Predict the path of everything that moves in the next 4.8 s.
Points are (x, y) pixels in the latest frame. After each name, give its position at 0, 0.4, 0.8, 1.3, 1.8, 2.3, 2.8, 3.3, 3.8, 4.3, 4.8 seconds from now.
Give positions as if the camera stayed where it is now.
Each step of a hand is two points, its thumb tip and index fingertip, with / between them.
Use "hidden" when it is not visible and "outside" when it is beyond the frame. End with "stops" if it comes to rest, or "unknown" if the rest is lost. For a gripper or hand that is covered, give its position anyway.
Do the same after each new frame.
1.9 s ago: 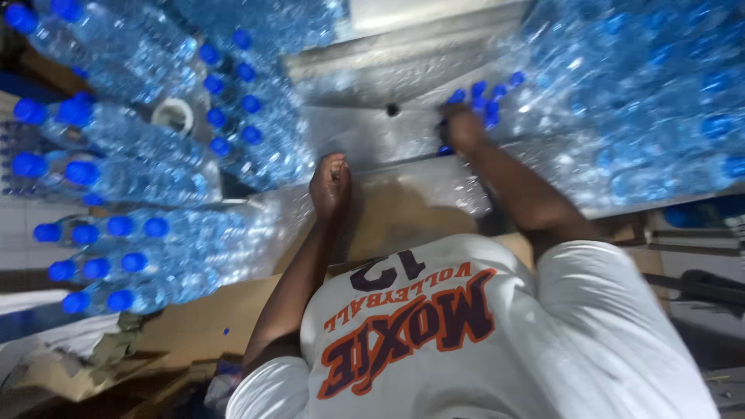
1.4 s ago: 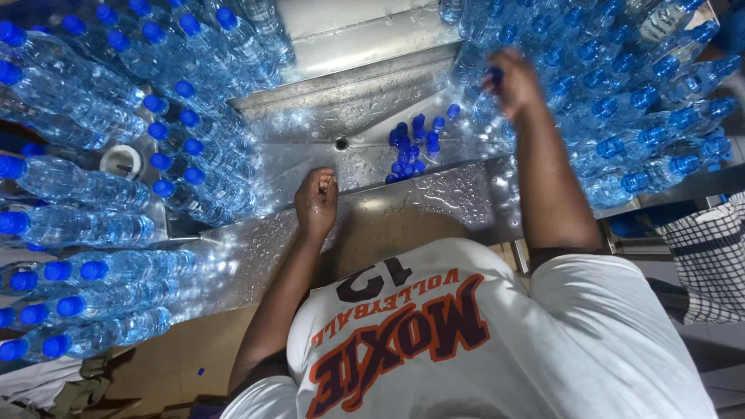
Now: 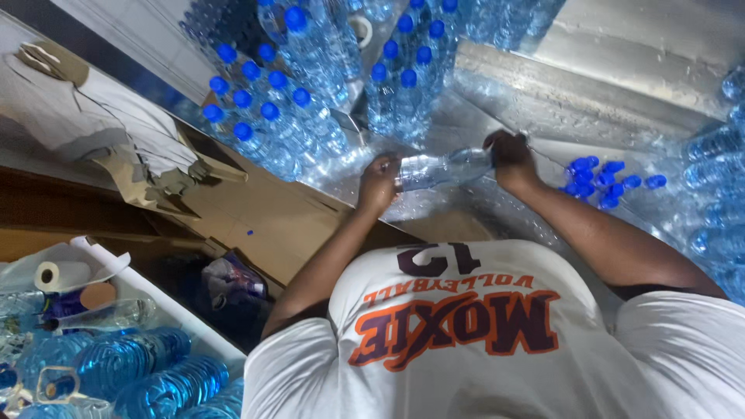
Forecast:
clear water bottle: (445, 169) (418, 180) (369, 129) (352, 128) stops
clear water bottle: hidden hidden hidden hidden hidden (740, 158) (545, 185) (432, 187) (374, 195) (339, 163) (326, 150)
blue bottle cap: hidden (465, 153) (359, 96) (338, 100) stops
blue bottle cap: hidden hidden hidden hidden hidden hidden (637, 179) (486, 169) (427, 185) (328, 144) (307, 125)
left hand: (402, 157)/(394, 155) (387, 224)/(398, 215) (384, 191)/(393, 157) (408, 171)/(405, 163) (491, 176)/(498, 150) (508, 176)/(493, 147) (453, 147)/(465, 155) (383, 169)/(386, 172) (352, 200)/(345, 187) (367, 177)/(334, 155) (358, 167)/(316, 160)
right hand: (492, 149)/(486, 147) (458, 158)/(453, 151) (352, 115)/(362, 89) (563, 166)/(564, 159) outside outside (597, 156)/(598, 155) (491, 164)/(484, 152) (431, 174)/(428, 183) (330, 153)/(344, 132) (583, 163)/(586, 159)

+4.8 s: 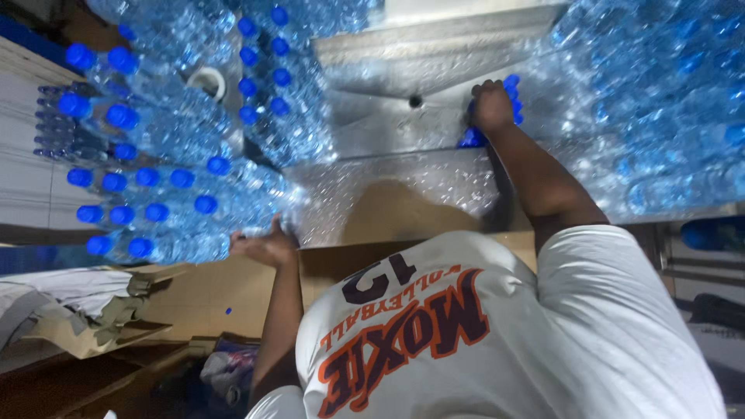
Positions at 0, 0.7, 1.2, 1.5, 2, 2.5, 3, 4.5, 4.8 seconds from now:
clear water bottle: hidden (564, 31) (438, 116) (351, 206) (293, 242) (237, 267) (221, 244) (209, 242) (209, 242)
blue bottle cap: hidden hidden (491, 98) (390, 186) (313, 203) (245, 217) (187, 230) (162, 240) (162, 240)
left hand: (278, 212)/(232, 228) (346, 184)/(329, 187) (334, 177)/(348, 175) (319, 196)/(314, 193) (264, 242)/(272, 243) (271, 274)/(226, 265) (265, 227)/(225, 238) (371, 190)/(357, 182) (356, 166)/(353, 168)
right hand: (471, 102)/(472, 96) outside (465, 80)/(472, 82) (385, 146)/(384, 152) (333, 174)/(334, 171) (276, 187)/(306, 194) (273, 270)/(267, 256) unknown

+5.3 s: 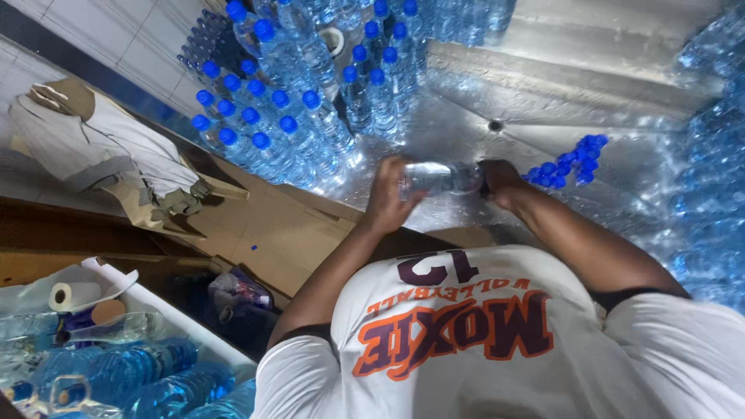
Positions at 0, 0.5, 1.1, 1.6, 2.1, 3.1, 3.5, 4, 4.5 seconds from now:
clear water bottle: (440, 179) (385, 177) (384, 181) (361, 134) (360, 148) stops
clear water bottle: hidden hidden hidden hidden hidden (734, 63) (483, 186) (393, 197) (366, 186)
left hand: (421, 185)/(404, 159) (350, 167)/(355, 170) (373, 204)/(381, 210) (384, 167)/(395, 150) (448, 196)/(452, 171) (470, 200)/(468, 183) (428, 172)/(431, 180) (359, 195)/(369, 206) (323, 183)/(331, 191)
right hand: (479, 163)/(472, 169) (435, 132)/(440, 139) (429, 132)/(444, 149) (345, 126)/(357, 105) (527, 194)/(540, 184) (744, 17)/outside (532, 141)/(526, 144) (438, 173)/(427, 161) (411, 147)/(410, 157)

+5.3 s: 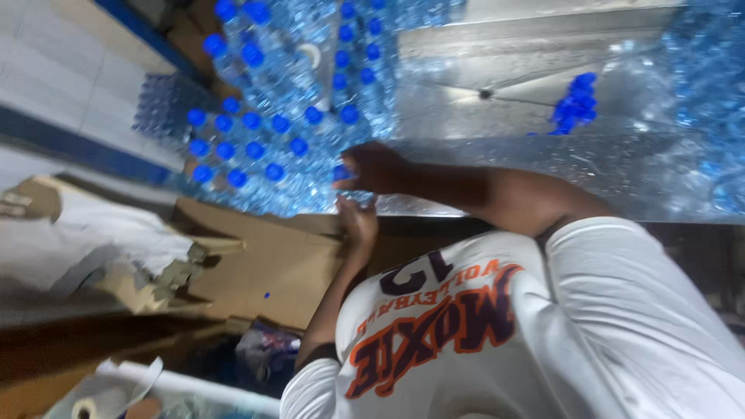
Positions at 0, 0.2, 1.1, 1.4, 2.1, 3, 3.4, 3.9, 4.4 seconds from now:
clear water bottle: (355, 190) (343, 162) stops
clear water bottle: hidden hidden outside outside outside (390, 197) (361, 217) (326, 206) (329, 183)
blue bottle cap: (341, 173) (321, 142) stops
blue bottle cap: hidden hidden hidden hidden outside hidden hidden (306, 199) (301, 168)
left hand: (376, 197)/(343, 188) (366, 192)/(330, 185) (434, 152)/(421, 150) (434, 161)/(430, 154) (429, 129)/(438, 133) (349, 214)/(357, 208) (328, 227)/(335, 222) (354, 210)/(328, 208) (346, 212)/(304, 221)
right hand: (337, 184)/(356, 174) (394, 173)/(407, 172) outside outside outside (430, 160)/(425, 162) (391, 146)/(414, 162) (324, 193)/(346, 189) (443, 167)/(451, 133)

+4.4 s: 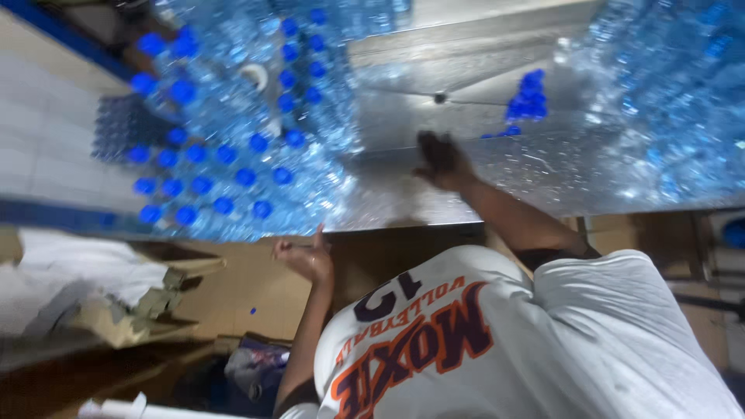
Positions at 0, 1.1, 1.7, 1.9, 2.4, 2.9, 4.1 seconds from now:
clear water bottle: hidden hidden (691, 157) (629, 152) (497, 140) (491, 140) (490, 141)
blue bottle cap: hidden (635, 71) hidden hidden hidden hidden (513, 115)
left hand: (322, 226)/(278, 240) (469, 131)/(452, 126) (534, 136)/(532, 119) (539, 167)/(547, 131) (524, 150)/(503, 114) (517, 154)/(494, 123) (443, 133)/(437, 123)
right hand: (413, 172)/(418, 137) (609, 82)/(631, 67) (731, 126)/(735, 133) (637, 133)/(647, 136) (473, 89)/(482, 86) (476, 105)/(481, 103) (490, 120)/(496, 114)

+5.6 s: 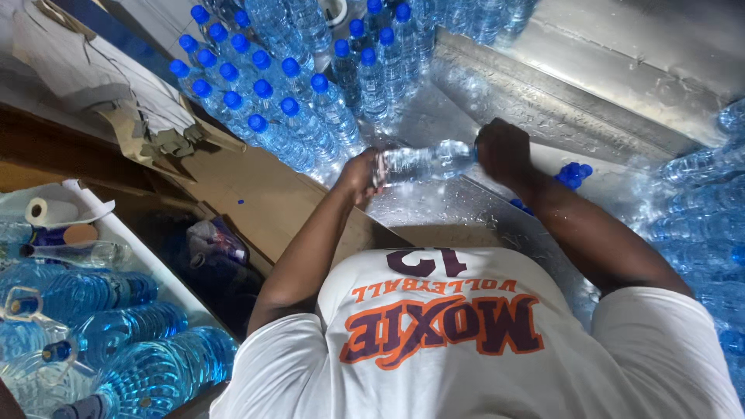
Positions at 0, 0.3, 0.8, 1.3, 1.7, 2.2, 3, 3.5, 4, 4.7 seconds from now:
clear water bottle: (426, 163) (436, 137) (440, 57) (441, 50) stops
clear water bottle: hidden hidden hidden hidden hidden (698, 172) (461, 190) (451, 202) (450, 205) (449, 197)
blue bottle cap: (476, 151) (488, 133) (444, 24) (440, 16) stops
blue bottle cap: hidden hidden hidden hidden (591, 185) hidden hidden (421, 160) hidden hidden
left hand: (378, 150)/(384, 165) (416, 154)/(394, 121) (408, 163)/(409, 137) (400, 109)/(402, 90) (456, 141)/(460, 129) (458, 160)/(460, 144) (461, 211)/(470, 174) (450, 211)/(458, 211) (463, 218)/(468, 205) (464, 217)/(459, 202)
right hand: (476, 140)/(483, 142) (486, 105)/(480, 131) (436, 28)/(445, 22) (548, 152)/(557, 142) (584, 184)/(596, 179) outside (459, 165)/(467, 162) (420, 165)/(421, 169) (469, 199)/(472, 158) (417, 162)/(421, 167)

